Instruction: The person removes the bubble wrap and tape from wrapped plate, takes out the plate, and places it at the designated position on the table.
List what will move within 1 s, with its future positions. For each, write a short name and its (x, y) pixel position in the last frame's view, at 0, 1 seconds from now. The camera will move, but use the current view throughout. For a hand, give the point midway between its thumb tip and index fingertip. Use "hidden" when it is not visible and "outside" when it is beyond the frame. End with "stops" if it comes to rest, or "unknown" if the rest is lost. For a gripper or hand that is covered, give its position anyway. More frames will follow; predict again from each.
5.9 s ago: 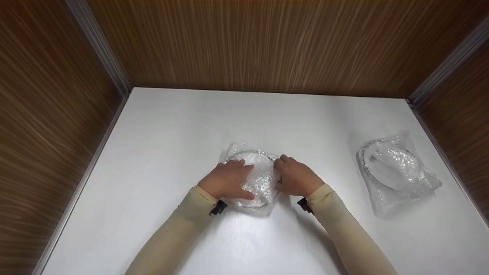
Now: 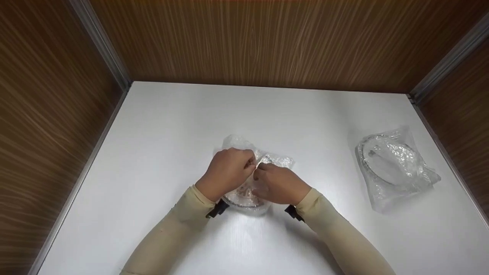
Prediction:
left hand: (256, 163) (248, 153)

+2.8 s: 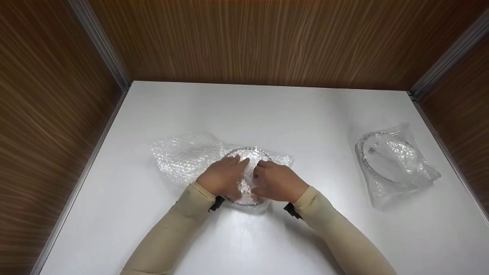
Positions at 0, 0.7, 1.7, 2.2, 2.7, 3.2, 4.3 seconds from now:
clear bubble wrap sheet: (225, 168) (226, 167) (232, 169) (232, 169) (235, 167) (237, 167) (246, 168)
right hand: (259, 183) (260, 179) (265, 169) (267, 154) (270, 144) (261, 156) (281, 164)

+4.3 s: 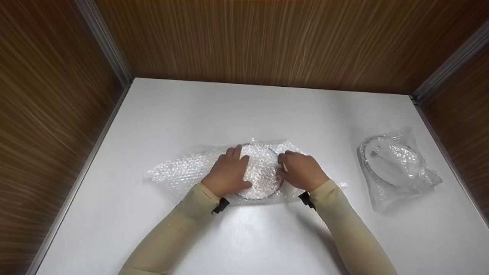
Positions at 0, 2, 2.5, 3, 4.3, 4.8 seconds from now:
white plate with orange sunburst pattern: (254, 171) (253, 158) stops
clear bubble wrap sheet: (248, 171) (250, 165) (250, 165) (250, 165) (238, 155) (236, 159)
left hand: (253, 170) (259, 174) (261, 183) (252, 169) (192, 130) (218, 155)
right hand: (283, 167) (278, 176) (275, 182) (272, 181) (269, 186) (268, 185)

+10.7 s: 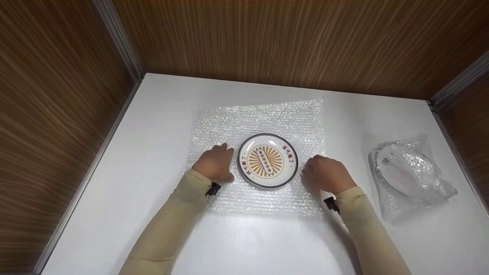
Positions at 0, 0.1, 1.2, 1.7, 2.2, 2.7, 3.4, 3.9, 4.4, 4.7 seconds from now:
white plate with orange sunburst pattern: (267, 160) (267, 160) (267, 160) (267, 160) (267, 160) (267, 160) (267, 160) (268, 160) (265, 158) (261, 148)
left hand: (236, 163) (235, 163) (235, 161) (235, 161) (232, 159) (231, 165) (237, 162) (244, 162) (248, 155) (241, 147)

